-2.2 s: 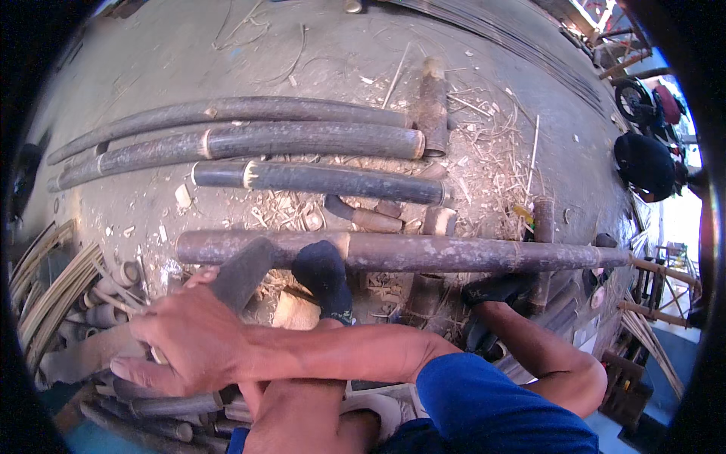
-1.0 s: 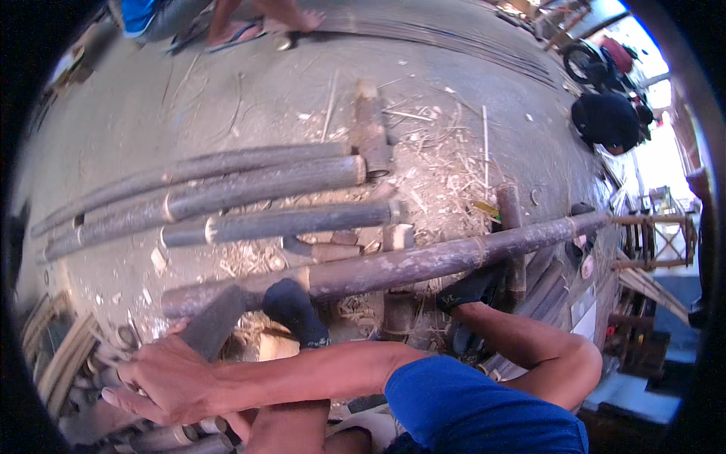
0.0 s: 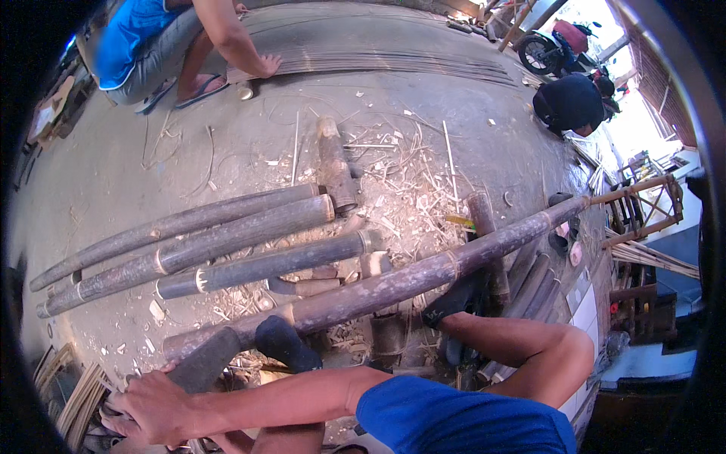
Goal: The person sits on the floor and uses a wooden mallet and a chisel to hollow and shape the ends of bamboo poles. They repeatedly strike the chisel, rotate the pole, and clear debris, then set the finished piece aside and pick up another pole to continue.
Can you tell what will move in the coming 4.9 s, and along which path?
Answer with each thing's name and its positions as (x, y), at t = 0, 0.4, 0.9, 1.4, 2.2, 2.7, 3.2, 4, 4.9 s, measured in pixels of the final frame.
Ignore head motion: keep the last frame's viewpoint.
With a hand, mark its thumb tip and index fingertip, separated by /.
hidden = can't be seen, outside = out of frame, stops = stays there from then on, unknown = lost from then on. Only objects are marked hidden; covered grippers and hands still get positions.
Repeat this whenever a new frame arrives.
long notched bamboo pole: (386, 288) (386, 288) (386, 288) (386, 288) (426, 235) (368, 250) (369, 260) (354, 266) (304, 297)
short dark bamboo tube: (198, 365) (194, 367) (171, 383) (394, 393) (523, 370) hidden hidden hidden hidden
left hand: outside/(128, 431) outside/(120, 437) outside/(74, 417) (91, 282)/(128, 220) (280, 337)/(263, 311) (301, 321)/(281, 291) (300, 332)/(286, 298) (213, 332)/(197, 303) (240, 341)/(240, 299)
right hand: (119, 423)/(147, 419) (119, 430)/(140, 418) (221, 402)/(207, 347) outside/(383, 398) (512, 378)/(508, 388) (587, 340)/(585, 331) (513, 231)/(500, 234) (513, 236)/(481, 216) (478, 277)/(447, 270)

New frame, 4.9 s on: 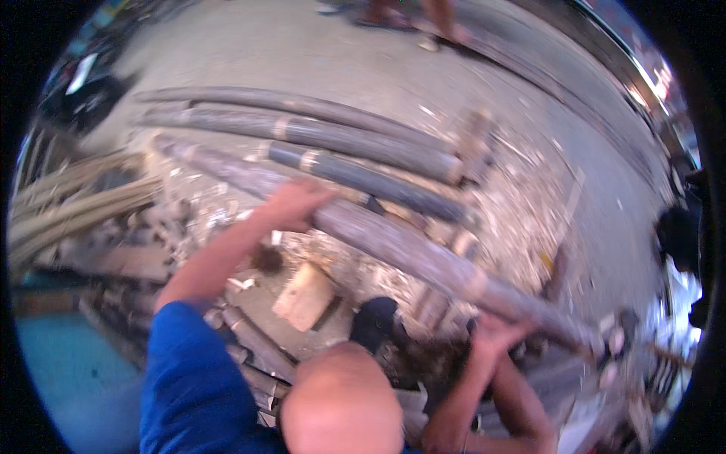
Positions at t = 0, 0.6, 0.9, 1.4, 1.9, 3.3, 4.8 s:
long notched bamboo pole: (380, 238) (367, 225) (355, 219) (352, 229) (342, 224) (338, 223) (333, 218)
short brown bamboo log: (558, 272) (558, 272) (558, 272) (560, 293) (565, 299) (561, 332) (561, 332)
stubby thick bamboo block: (438, 295) (439, 290) (443, 284) (459, 304) stops
long-bladed hand saw: hidden hidden hidden hidden (523, 313) (621, 326) (470, 304)
left hand: (310, 227)/(335, 193) (333, 231)/(359, 200) (297, 215)/(316, 183) (339, 247)/(358, 208) (396, 272)/(420, 236) (412, 280)/(432, 243) (436, 289)/(437, 249)
right hand: (534, 317)/(513, 295) (414, 313)/(444, 306) (412, 306)/(445, 299) (535, 309)/(547, 314) (540, 321)/(552, 330) (600, 329)/(586, 328) (447, 330)/(468, 315)

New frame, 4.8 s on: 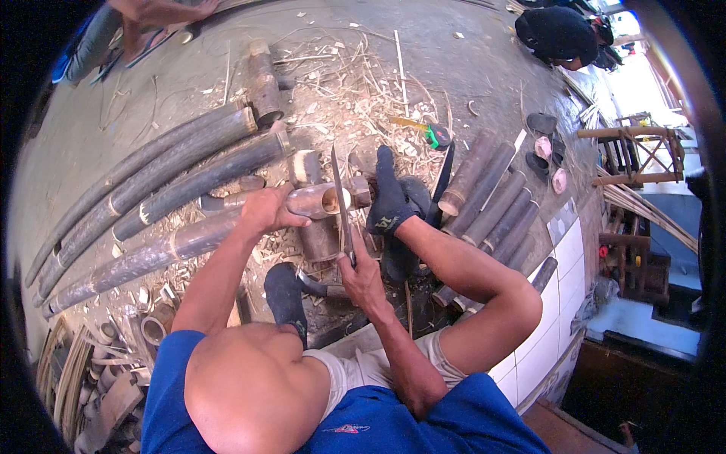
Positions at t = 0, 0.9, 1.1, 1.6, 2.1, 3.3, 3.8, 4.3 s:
long notched bamboo pole: (198, 238) (200, 238) (199, 237) (199, 238) (193, 238) (197, 251) (199, 254) (203, 253)
long-bladed hand saw: (343, 216) (329, 233) (328, 235) (327, 222) (328, 222) (328, 223) (335, 236) (332, 223)
left hand: (308, 226)/(289, 192) (313, 204)/(290, 192) (313, 204)/(291, 193) (309, 225)/(289, 196) (305, 223)/(291, 202) (309, 242)/(292, 200) stops
right hand: (342, 253)/(352, 226) (335, 287)/(341, 253) (335, 289)/(342, 254) (333, 278)/(341, 244) (336, 279)/(341, 247) (338, 275)/(343, 241) stops

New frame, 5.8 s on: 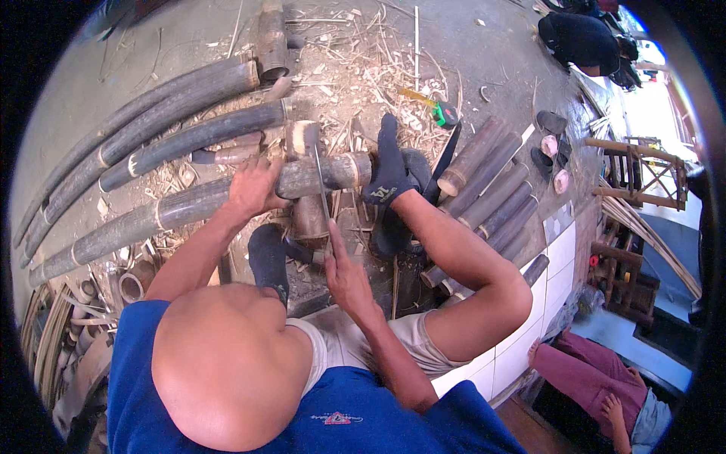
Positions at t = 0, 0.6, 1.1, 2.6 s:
long-bladed hand saw: (326, 204) (326, 210) (329, 195) (319, 173)
left hand: (286, 206)/(281, 158) (287, 210)/(279, 164) (312, 183)/(286, 167) (293, 202)/(284, 162)
right hand: (329, 261)/(340, 224) (330, 259)/(338, 224) (331, 245)/(342, 211) (319, 230)/(333, 195)

